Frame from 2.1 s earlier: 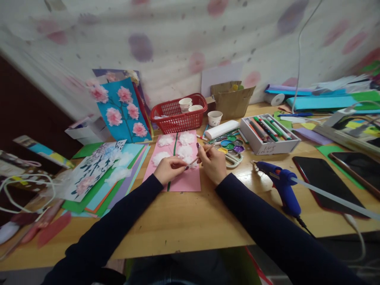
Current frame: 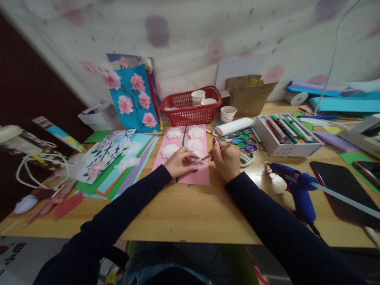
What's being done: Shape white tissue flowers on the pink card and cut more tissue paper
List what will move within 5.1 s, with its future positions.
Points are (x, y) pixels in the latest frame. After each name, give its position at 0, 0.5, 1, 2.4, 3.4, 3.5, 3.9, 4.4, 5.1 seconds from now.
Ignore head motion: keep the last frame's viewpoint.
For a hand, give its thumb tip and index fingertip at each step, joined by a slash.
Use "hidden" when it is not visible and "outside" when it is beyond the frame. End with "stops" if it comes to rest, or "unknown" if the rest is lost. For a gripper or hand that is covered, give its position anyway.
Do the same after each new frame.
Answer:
rose-gold tweezers: (215, 153) (213, 152) (210, 152) (207, 155) (206, 156) (206, 156) (209, 153) (207, 159) (214, 154)
small white tissue piece: hidden hidden hidden (133, 156) (144, 157) (143, 155) (169, 156) (192, 169) (192, 169)
left hand: (197, 170)/(198, 160) (141, 149)/(141, 138) (112, 147)/(114, 147) (129, 153)/(130, 154) (143, 152)/(143, 153) (140, 149)/(140, 151) (167, 160)/(166, 150) (191, 172)/(194, 160) (192, 175)/(192, 161)
right hand: (215, 142)/(212, 155) (213, 143)/(210, 153) (211, 143)/(209, 153) (209, 146)/(205, 155) (207, 147)/(205, 157) (207, 148)/(205, 157) (213, 140)/(207, 153) (209, 143)/(205, 159) (221, 138)/(215, 151)

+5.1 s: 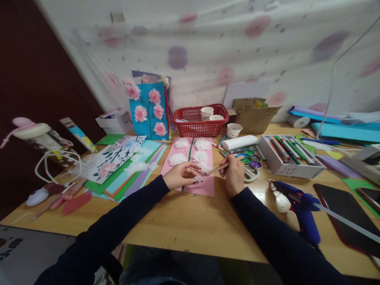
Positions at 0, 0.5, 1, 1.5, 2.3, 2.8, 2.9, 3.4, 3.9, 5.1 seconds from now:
rose-gold tweezers: (221, 167) (218, 170) (217, 170) (217, 169) (215, 166) (215, 166) (214, 167) (210, 169) (209, 169) (214, 169)
small white tissue piece: (199, 179) (198, 179) (198, 183) (199, 180) (201, 169) (200, 170) (199, 171) (200, 170) (200, 170) hidden
left hand: (199, 185)/(199, 171) (198, 185)/(199, 171) (198, 186)/(200, 170) (201, 183)/(199, 169) (196, 168)/(197, 158) (197, 171)/(200, 160) (197, 171)/(200, 160) (197, 171)/(202, 162) (197, 180)/(196, 164) (159, 163)/(154, 163)
right hand: (228, 152)/(222, 164) (226, 154)/(220, 166) (221, 154)/(216, 168) (223, 154)/(217, 168) (218, 156)/(214, 166) (219, 156)/(216, 166) (217, 158)/(214, 168) (209, 164)/(208, 170) (206, 162)/(207, 170) (216, 161)/(213, 170)

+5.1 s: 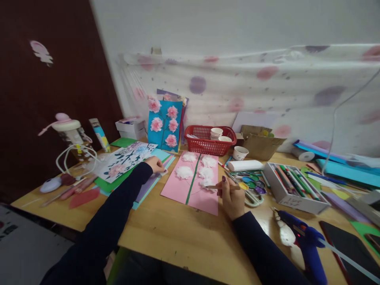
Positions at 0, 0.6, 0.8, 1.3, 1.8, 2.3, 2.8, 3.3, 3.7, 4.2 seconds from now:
small white tissue piece: (164, 172) (198, 190) (192, 199) (189, 212) (195, 200) (197, 197) (198, 195) (200, 194) (202, 191) (205, 185)
left hand: (167, 172)/(162, 171) (200, 194)/(200, 180) (196, 195)/(200, 185) (192, 212)/(192, 203) (198, 199)/(196, 189) (201, 198)/(201, 184) (201, 198)/(200, 183) (201, 199)/(201, 182) (202, 198)/(200, 181) (200, 183)/(203, 169)

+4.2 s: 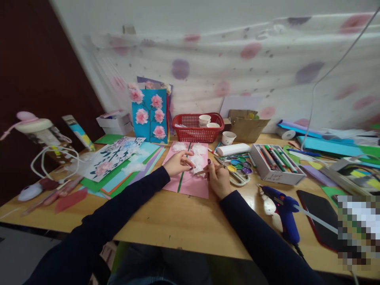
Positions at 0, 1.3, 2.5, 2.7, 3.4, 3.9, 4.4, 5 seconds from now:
rose-gold tweezers: (207, 169) (203, 170) (203, 170) (202, 171) (199, 164) (202, 168) (208, 166) (205, 168)
left hand: (190, 170)/(192, 157) (192, 176)/(196, 163) (190, 185)/(189, 171) (190, 184)/(188, 170) (191, 184)/(189, 161) (191, 184)/(189, 160) (157, 159)/(159, 155) (129, 169)/(131, 161)
right hand: (209, 162)/(205, 171) (206, 164)/(204, 172) (206, 162)/(203, 171) (200, 165)/(201, 171) (198, 156)/(197, 162) (208, 156)/(205, 167) (212, 155)/(208, 165) (208, 158)/(205, 167)

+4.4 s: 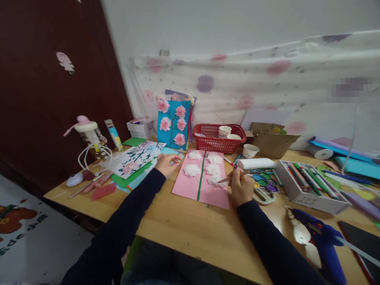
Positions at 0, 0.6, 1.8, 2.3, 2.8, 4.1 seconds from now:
rose-gold tweezers: (229, 178) (227, 180) (228, 179) (240, 173) (232, 174) (229, 177)
small white tissue piece: hidden hidden (142, 163) (219, 173) (214, 177) (214, 176)
left hand: (178, 165)/(180, 162) (152, 171)/(154, 164) (148, 161)/(144, 156) (213, 171)/(211, 159) (211, 177)/(206, 167) (212, 178)/(207, 170)
right hand: (236, 167)/(229, 177) (230, 170)/(226, 179) (233, 168)/(227, 178) (226, 166)/(226, 171) (229, 166)/(222, 176) (225, 167)/(219, 177)

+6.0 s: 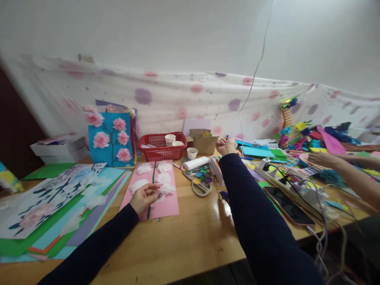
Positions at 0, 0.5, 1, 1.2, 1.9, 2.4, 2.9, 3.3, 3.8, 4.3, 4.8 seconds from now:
rose-gold tweezers: (224, 142) (224, 142) (225, 143) (214, 142) (178, 166) (179, 180) (175, 182) (174, 186) (175, 189) stops

